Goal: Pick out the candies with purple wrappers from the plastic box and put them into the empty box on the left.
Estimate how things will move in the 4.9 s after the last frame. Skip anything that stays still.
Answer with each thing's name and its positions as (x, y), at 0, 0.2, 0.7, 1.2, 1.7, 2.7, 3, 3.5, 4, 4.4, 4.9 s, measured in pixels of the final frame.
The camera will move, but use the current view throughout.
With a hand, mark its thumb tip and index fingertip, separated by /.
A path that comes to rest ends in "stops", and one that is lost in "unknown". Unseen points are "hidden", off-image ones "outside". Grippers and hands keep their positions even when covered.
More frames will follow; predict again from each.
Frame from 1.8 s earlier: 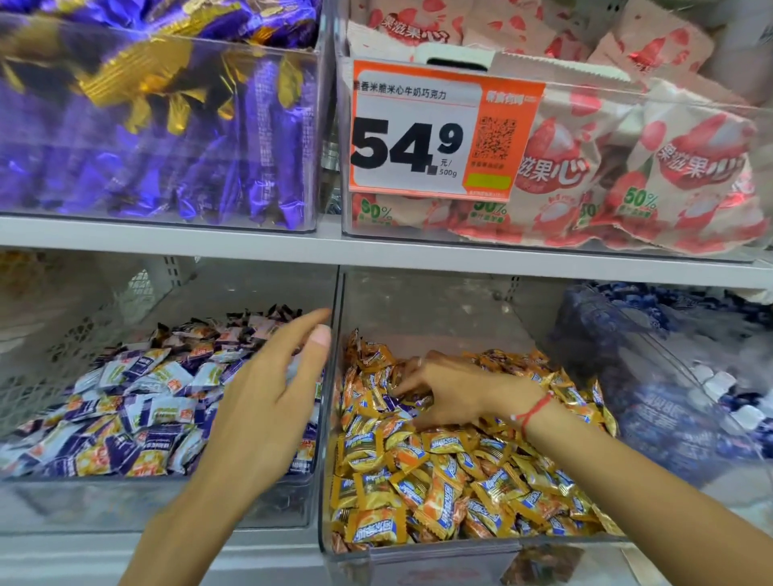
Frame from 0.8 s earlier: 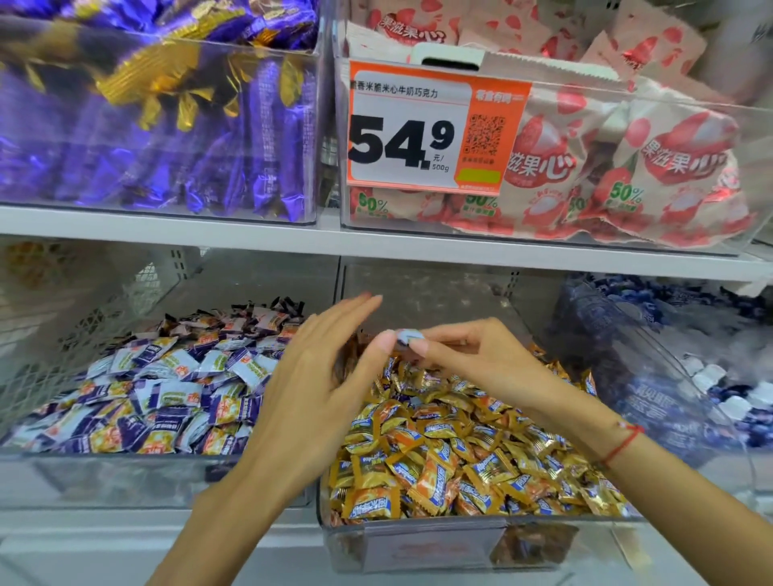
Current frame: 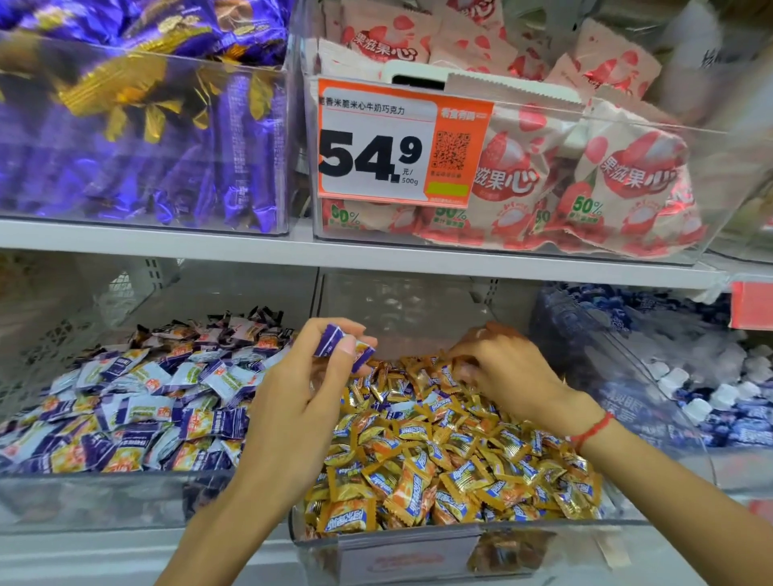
purple and white candy: (344, 346) (343, 345) (344, 350) (369, 359) hidden hidden hidden hidden hidden hidden hidden
purple and white candy: hidden (387, 408) (415, 379) (360, 333) (349, 344) (342, 352) stops
purple and white candy: hidden hidden hidden hidden (452, 364) (439, 348) (408, 396) (504, 353) (443, 400) (471, 372) hidden
left hand: (355, 337)/(371, 330) (350, 337)/(369, 327) (352, 341)/(371, 336) (393, 334)/(390, 345) (379, 346)/(390, 320) (368, 354)/(382, 327) stops
right hand: (459, 362)/(438, 352) (389, 404)/(391, 399) (416, 395)/(415, 376) (397, 375)/(382, 344) (449, 357)/(433, 349) (426, 358)/(417, 356) (391, 411)/(395, 401) (475, 311)/(474, 331) (408, 420)/(404, 416) (435, 383)/(432, 388) (413, 392)/(421, 379)

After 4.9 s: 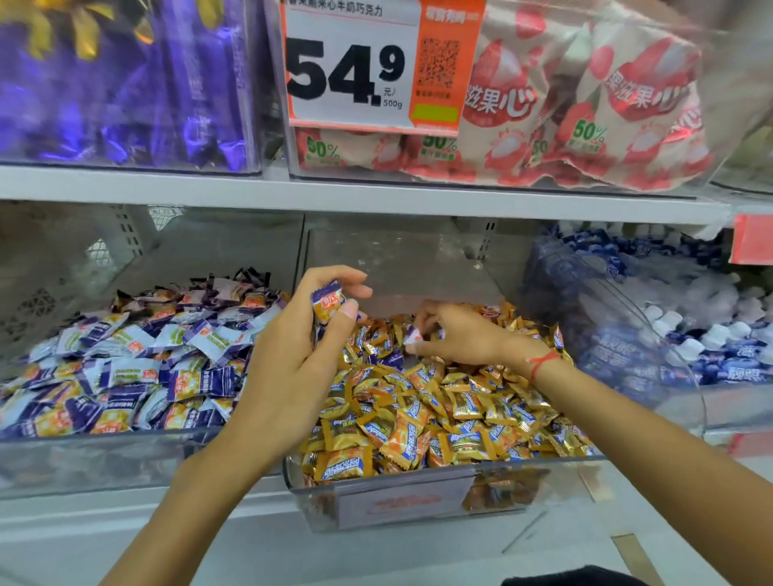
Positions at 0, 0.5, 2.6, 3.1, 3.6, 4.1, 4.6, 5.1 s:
purple and white candy: hidden hidden hidden (376, 332) (262, 277) (266, 289) (279, 294) (272, 293)
left hand: (357, 301)/(369, 274) (354, 299)/(370, 273) (299, 326)/(327, 302) (315, 320)/(327, 281) (282, 280)/(264, 249) (286, 287)/(279, 269) (296, 291)/(290, 276) (288, 283)/(282, 273)
right hand: (406, 346)/(415, 333) (411, 358)/(381, 343) unknown

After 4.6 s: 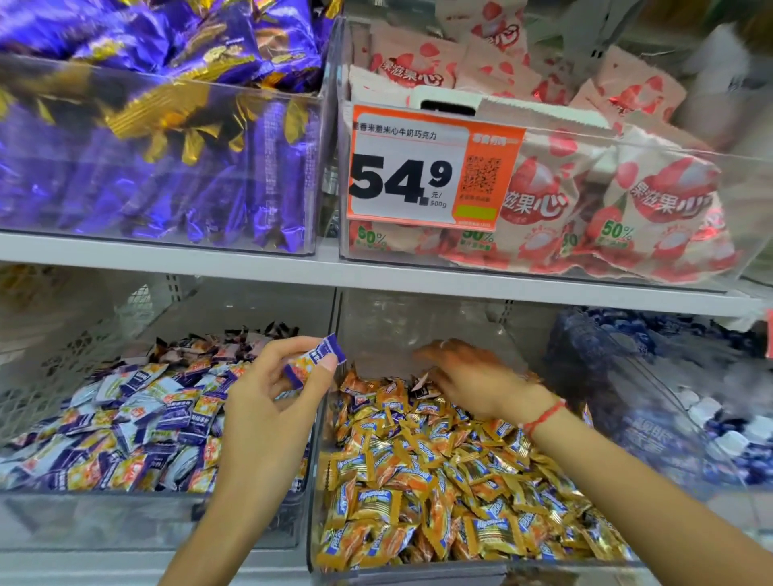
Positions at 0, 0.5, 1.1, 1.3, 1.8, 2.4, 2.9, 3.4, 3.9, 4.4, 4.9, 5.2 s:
clear plastic box of gold candies: (466, 464) (466, 464) (466, 464) (466, 464) (466, 464) (466, 464) (466, 464) (462, 461) (477, 461) (498, 554) (486, 503) (486, 503)
purple and white candy: (315, 360) (310, 359) (304, 364) (303, 367) (289, 359) (210, 351) hidden hidden hidden hidden hidden hidden
purple and white candy: hidden (474, 375) (467, 391) (453, 382) (408, 383) (297, 334) hidden hidden hidden hidden hidden hidden
purple and white candy: hidden hidden hidden hidden hidden hidden hidden hidden hidden hidden (368, 445) (389, 462)
left hand: (332, 358)/(328, 344) (325, 351)/(320, 340) (319, 354)/(323, 339) (319, 354)/(325, 342) (304, 347)/(306, 336) (228, 344)/(233, 329) (354, 406)/(344, 342) (334, 420)/(330, 361) (329, 393)/(336, 342) (340, 484)/(332, 412) (335, 399)/(357, 359) (353, 392)/(368, 357)
right hand: (433, 370)/(410, 352) (473, 361)/(455, 359) (447, 395)/(458, 396) (439, 368)/(448, 372) (400, 386)/(400, 382) (263, 336)/(262, 323) (396, 375)/(381, 362) outside/(498, 564) (505, 576)/(508, 543) outside (366, 446)/(359, 437) (397, 479)/(370, 466)

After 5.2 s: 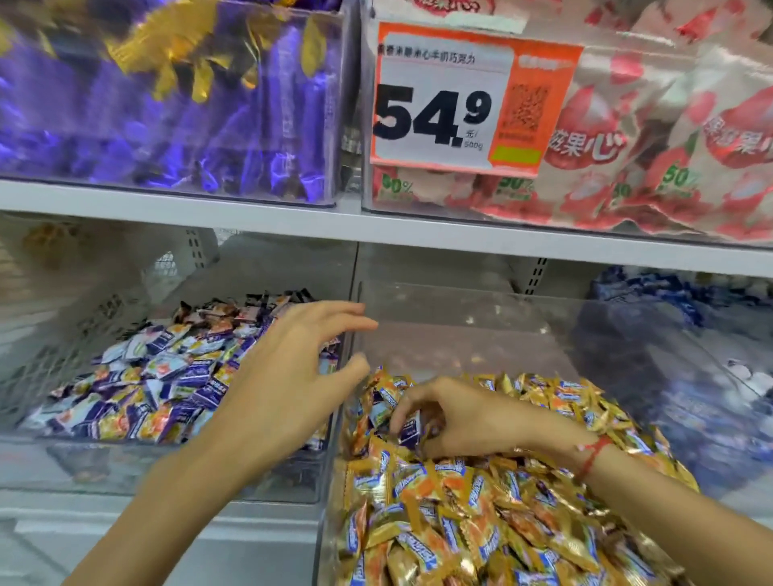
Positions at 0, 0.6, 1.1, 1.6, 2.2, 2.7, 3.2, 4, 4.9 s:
purple and white candy: hidden (411, 408) (363, 312) (315, 310) (336, 321) (335, 318) (252, 297) hidden hidden
purple and white candy: hidden hidden hidden (398, 419) (391, 365) (346, 333) (253, 307) hidden hidden
purple and white candy: hidden hidden hidden hidden (418, 424) (418, 424) (435, 389) (353, 317) hidden
left hand: (377, 354)/(392, 320) (359, 333)/(406, 315) (371, 306)/(393, 310) (315, 298)/(336, 301) (356, 296)/(371, 312) (384, 313)/(376, 325) (271, 291)/(263, 289) (377, 334)/(369, 269) (352, 347)/(368, 304)
right hand: (419, 445)/(392, 432) (409, 410)/(400, 387) (400, 321)/(389, 318) (394, 421)/(398, 400) (401, 366)/(392, 374) (392, 310)/(379, 338) (420, 399)/(415, 387) (361, 288)/(361, 277) (445, 387)/(450, 380)

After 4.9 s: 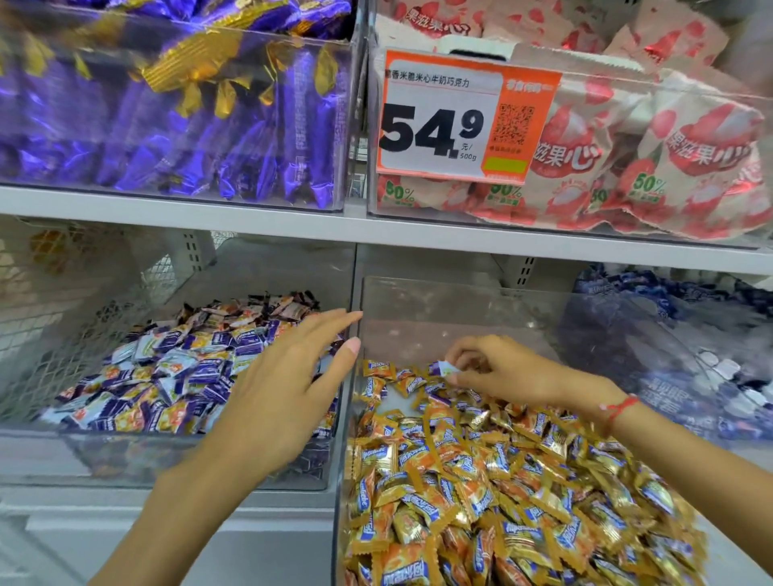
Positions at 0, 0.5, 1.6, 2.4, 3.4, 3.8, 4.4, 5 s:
purple and white candy: (444, 370) (378, 467) (436, 300) (414, 304) hidden hidden hidden hidden
purple and white candy: hidden hidden hidden hidden hidden (377, 387) (377, 385) (368, 309)
left hand: (358, 339)/(371, 300) (408, 358)/(425, 342) (435, 306)/(449, 305) (414, 300)/(425, 302) (289, 330)/(275, 302) (355, 351)/(368, 309) (355, 351)/(370, 314) (367, 323)/(371, 286)
right hand: (442, 378)/(446, 372) (421, 344)/(408, 338) (438, 353)/(425, 347) (420, 414)/(423, 387) (378, 399)/(364, 382) (410, 375)/(402, 374) (389, 390)/(373, 374) (396, 318)/(377, 314)

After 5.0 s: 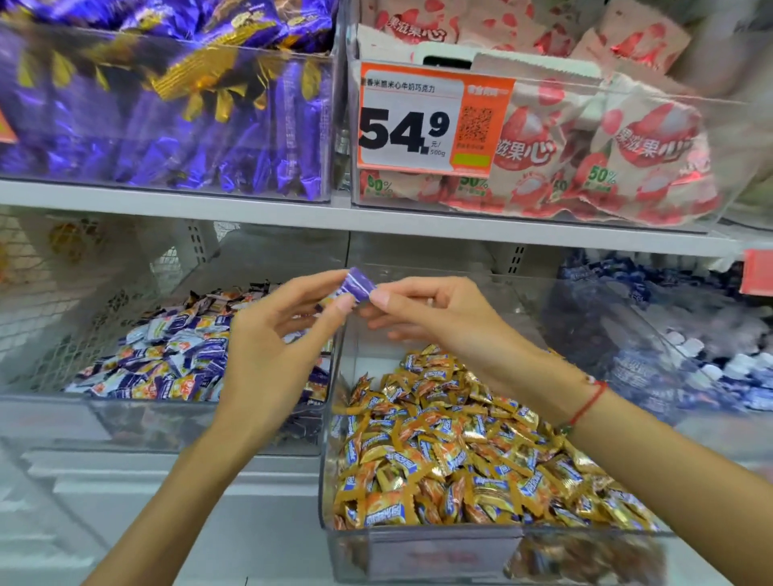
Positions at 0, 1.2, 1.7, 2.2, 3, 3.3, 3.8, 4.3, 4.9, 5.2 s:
purple and white candy: hidden hidden (379, 379) (397, 377) (402, 315) (352, 311) hidden hidden hidden hidden
purple and white candy: hidden hidden hidden hidden (395, 413) (395, 413) (403, 292) hidden hidden hidden
left hand: (350, 301)/(354, 269) (351, 340)/(362, 300) (351, 341)/(364, 301) (361, 337)/(364, 303) (387, 296)/(396, 290) (327, 295)/(334, 298) (382, 269)/(395, 259) (325, 319)/(317, 278) (366, 332)/(349, 294) (362, 328)/(373, 290)
right hand: (377, 297)/(361, 295) (361, 400)/(349, 377) (456, 382)/(438, 386) (395, 394)/(386, 377) (443, 344)/(438, 323) (398, 409)/(369, 401) (406, 281)/(403, 276) (471, 348)/(494, 333) (411, 388)/(401, 378) (504, 418)/(475, 410)

